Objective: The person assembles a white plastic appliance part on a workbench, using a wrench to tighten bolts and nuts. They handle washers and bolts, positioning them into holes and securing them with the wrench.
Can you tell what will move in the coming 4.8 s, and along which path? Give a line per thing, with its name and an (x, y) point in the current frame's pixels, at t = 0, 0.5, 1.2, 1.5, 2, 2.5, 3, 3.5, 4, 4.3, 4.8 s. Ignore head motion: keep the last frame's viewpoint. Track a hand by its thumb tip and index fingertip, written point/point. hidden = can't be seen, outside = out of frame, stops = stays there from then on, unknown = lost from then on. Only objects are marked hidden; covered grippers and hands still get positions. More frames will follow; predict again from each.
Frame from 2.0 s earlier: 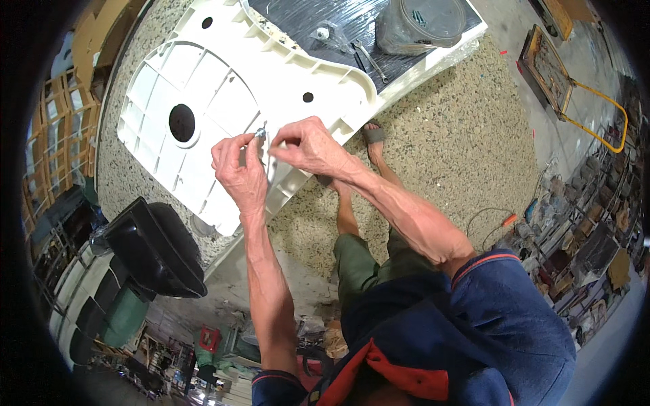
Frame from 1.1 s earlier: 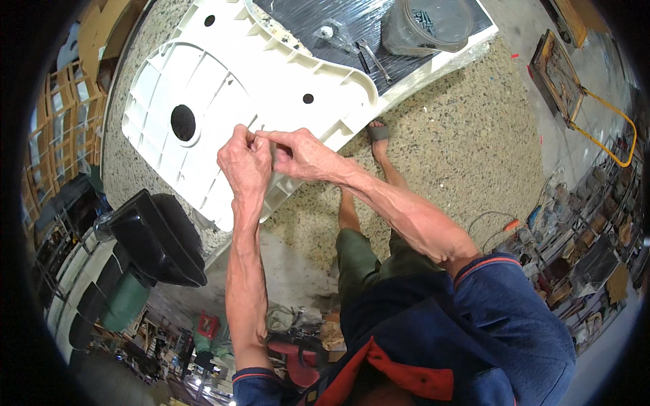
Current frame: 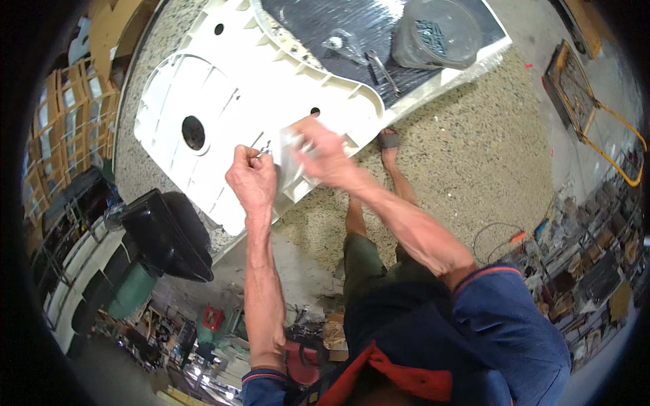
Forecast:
steel combination wrench: (383, 73) (382, 67) (397, 87) (336, 146) (293, 144) (285, 171) (297, 145) (292, 142) (294, 162) (291, 162) (309, 166)
left hand: (261, 157)/(257, 161) (267, 154)/(261, 157) (270, 154)/(267, 154) (267, 154)/(264, 150) (264, 151)/(263, 152) (264, 151)/(263, 153) (265, 151)/(261, 152) (269, 150)/(261, 154) (272, 145)/(265, 154) (275, 145)/(269, 154) (281, 148)/(278, 144)
right hand: (297, 147)/(292, 136) (391, 84)/(397, 75) (405, 99)/(406, 96) (352, 155)/(346, 142) (310, 149)/(300, 141) (294, 181)/(288, 166) (315, 149)/(304, 144) (311, 144)/(300, 143) (304, 170)/(300, 162) stops

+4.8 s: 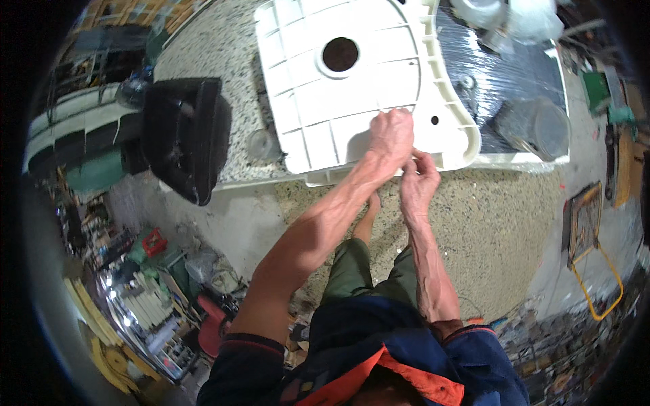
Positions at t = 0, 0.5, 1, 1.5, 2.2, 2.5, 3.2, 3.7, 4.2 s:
steel combination wrench: (413, 156) (384, 154) (342, 131) stops
left hand: (400, 127)/(398, 121) (321, 138)/(317, 134) (305, 173)/(283, 156) (312, 185)/(283, 159) (307, 171)/(283, 159) (299, 159)/(293, 156) (311, 153)/(293, 148) stops
right hand: (407, 159)/(407, 152) (396, 169)/(394, 153) (548, 133)/(554, 123) (509, 127)/(510, 125) (524, 128)/(523, 130) (553, 125)/(552, 122) (292, 150)/(290, 149) (291, 137)/(291, 136) (296, 143)/(295, 145)

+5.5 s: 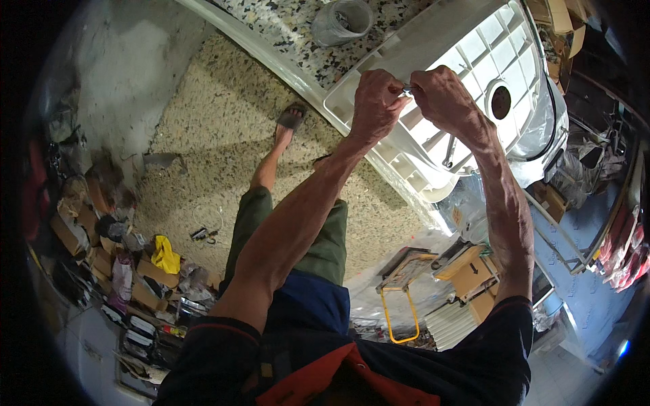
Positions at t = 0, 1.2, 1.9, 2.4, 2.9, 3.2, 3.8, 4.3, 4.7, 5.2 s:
steel bolt with nut: (406, 88) (404, 96) (400, 85) (400, 85) (400, 85) (400, 85) (401, 84) (383, 75) (386, 79) (406, 92)
left hand: (407, 98)/(401, 86) (394, 98)/(398, 82) (316, 14)/(311, 11) outside (316, 12)/(309, 7) (345, 3)/(340, 3) (381, 76)/(385, 66) (373, 77)/(368, 64) (378, 83)/(377, 75) (387, 93)/(395, 88)
right hand: (421, 89)/(417, 88) (410, 122)/(427, 102) (465, 211)/(460, 205) (458, 198)/(454, 194) (458, 199)/(453, 196) (458, 198)/(453, 196) (458, 196)/(453, 194) (461, 203)/(456, 202) (479, 226)/(477, 222) (421, 106)/(422, 100)

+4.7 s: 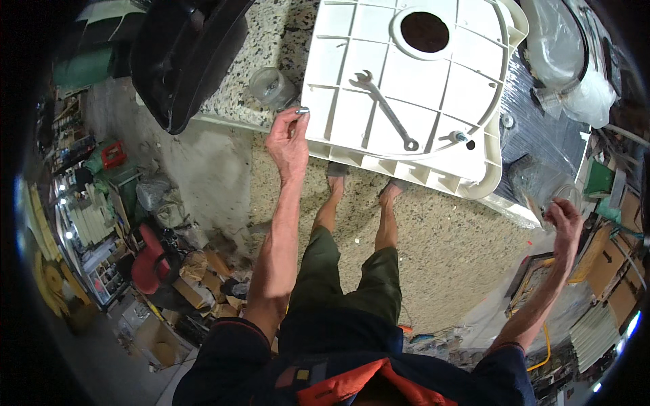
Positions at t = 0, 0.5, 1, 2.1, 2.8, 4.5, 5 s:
steel bolt with nut: (302, 111) (315, 110) (321, 108) (324, 110) (318, 109) stops
left hand: (306, 116)/(301, 111) (320, 118)/(317, 111) (324, 115)/(324, 115) (319, 116)/(322, 114) (320, 116)/(320, 108) (304, 114)/(309, 105) (323, 112)/(317, 106)
right hand: (555, 205)/(553, 200) (315, 116)/(317, 109) (316, 112)/(320, 109) (321, 134)/(330, 108) (319, 120)/(329, 94) (315, 118)/(326, 112) (410, 118)/(415, 102)

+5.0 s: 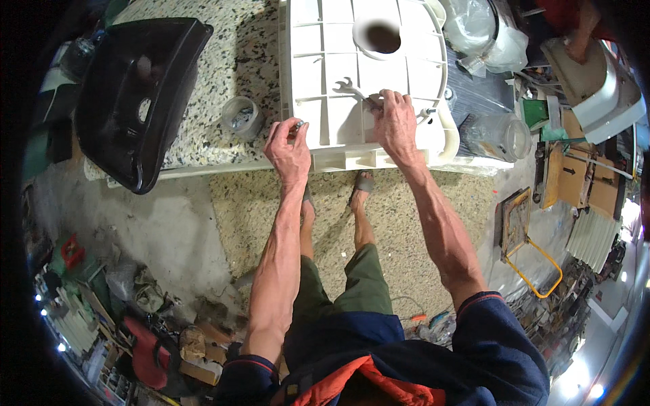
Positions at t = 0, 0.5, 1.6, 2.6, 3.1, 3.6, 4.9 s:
steel combination wrench: (370, 99) (336, 131) (330, 146) (307, 153) (300, 151) (359, 37) (407, 19)
steel bolt with nut: (300, 125) (299, 124) (299, 124) (299, 130) (298, 130) (470, 94) (470, 94)
small clear cup of washers: (242, 118) (242, 118) (242, 118) (242, 118) (242, 118) (242, 118) (205, 136)
left hand: (306, 125)/(300, 120) (297, 132)/(296, 122) (299, 124)/(296, 129) stops
right hand: (382, 110)/(383, 96) (348, 135)/(345, 128) (336, 158)/(337, 156) (307, 163)/(308, 167) (301, 165)/(302, 170) (361, 46)/(367, 52) (434, 25)/(439, 30)

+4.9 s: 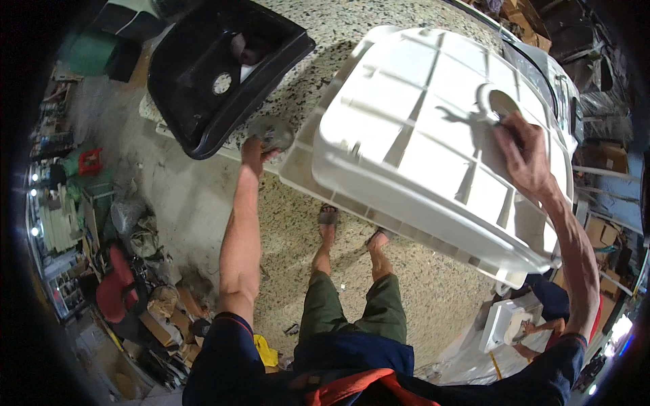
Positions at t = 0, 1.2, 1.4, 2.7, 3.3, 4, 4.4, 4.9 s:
white ribbed plastic basin part: (439, 140) (424, 147) stops
steel combination wrench: (481, 121) (424, 173) stops
steel bolt: hidden hidden hidden (385, 225) (380, 214) (381, 213) (379, 212) (362, 212)
small clear cup of washers: (271, 135) (281, 121) stops
left hand: (260, 136)/(262, 133) (255, 144)/(249, 146) (290, 198)/(285, 190) (367, 224)/(373, 204) (378, 221)/(378, 207) (377, 219)/(380, 208) (379, 219)/(377, 207) (365, 214)/(368, 206)
right hand: (500, 131)/(502, 135) (510, 225)/(519, 217) (532, 231)/(530, 230) (392, 234)/(391, 227) (384, 223)/(386, 218) (385, 217)/(387, 216) (381, 217)/(382, 214) (500, 241)/(511, 230)

